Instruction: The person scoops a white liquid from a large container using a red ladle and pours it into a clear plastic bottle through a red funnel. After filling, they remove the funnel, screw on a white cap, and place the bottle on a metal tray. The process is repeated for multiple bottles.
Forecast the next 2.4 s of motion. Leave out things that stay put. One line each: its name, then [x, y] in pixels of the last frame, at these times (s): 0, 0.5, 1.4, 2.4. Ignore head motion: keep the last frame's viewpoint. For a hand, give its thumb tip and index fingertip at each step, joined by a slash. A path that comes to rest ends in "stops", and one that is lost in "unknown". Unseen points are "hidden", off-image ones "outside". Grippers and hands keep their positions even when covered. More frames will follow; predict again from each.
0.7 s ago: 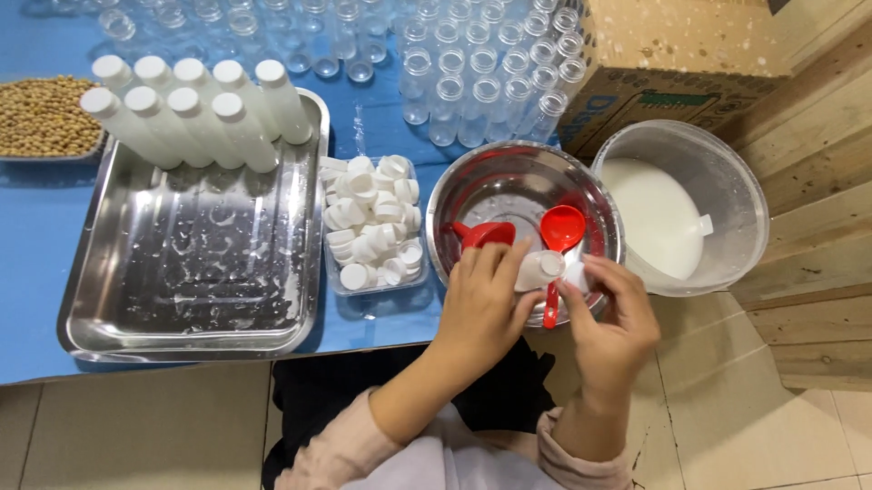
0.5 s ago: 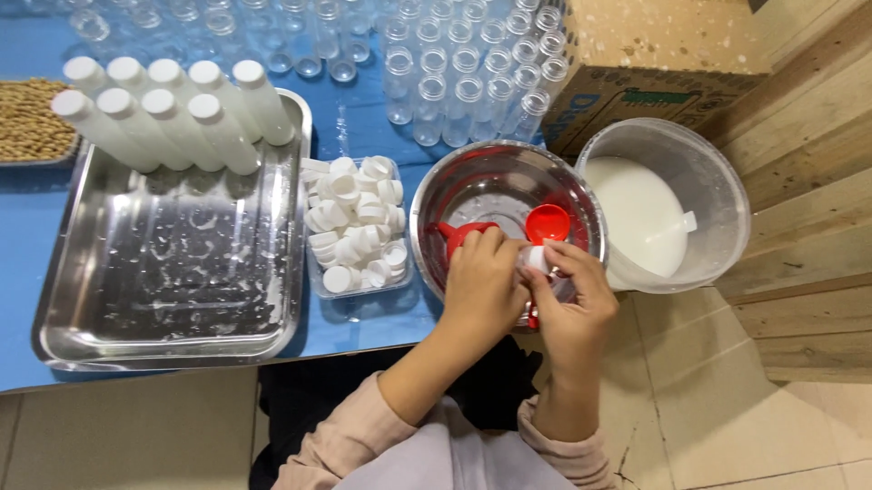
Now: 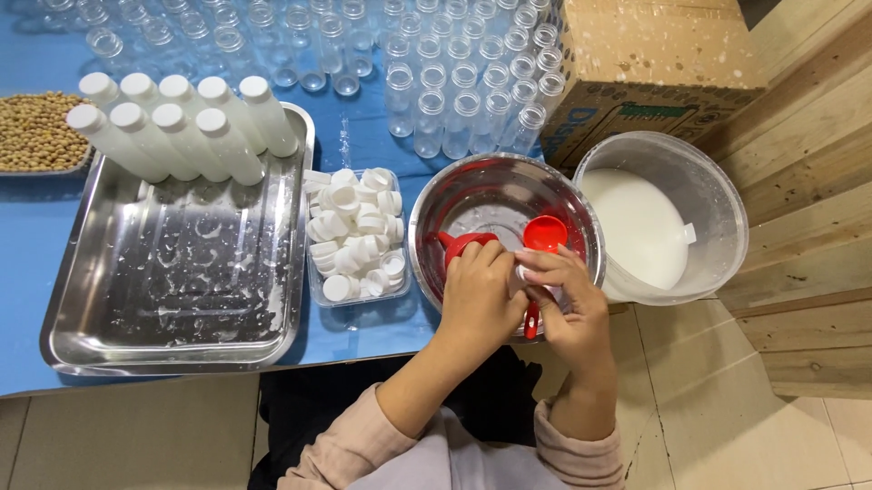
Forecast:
plastic bottle of white liquid: [515, 279] [519, 280] [536, 328] [519, 299]
white screw cap: [526, 274] [530, 273] [573, 332] [541, 291]
left hand: [514, 295]/[514, 270] [515, 295]/[518, 267] [549, 363]/[563, 311] [539, 307]/[533, 277]
right hand: [524, 285]/[523, 282] [518, 284]/[525, 269] [532, 356]/[557, 311] [526, 282]/[561, 283]

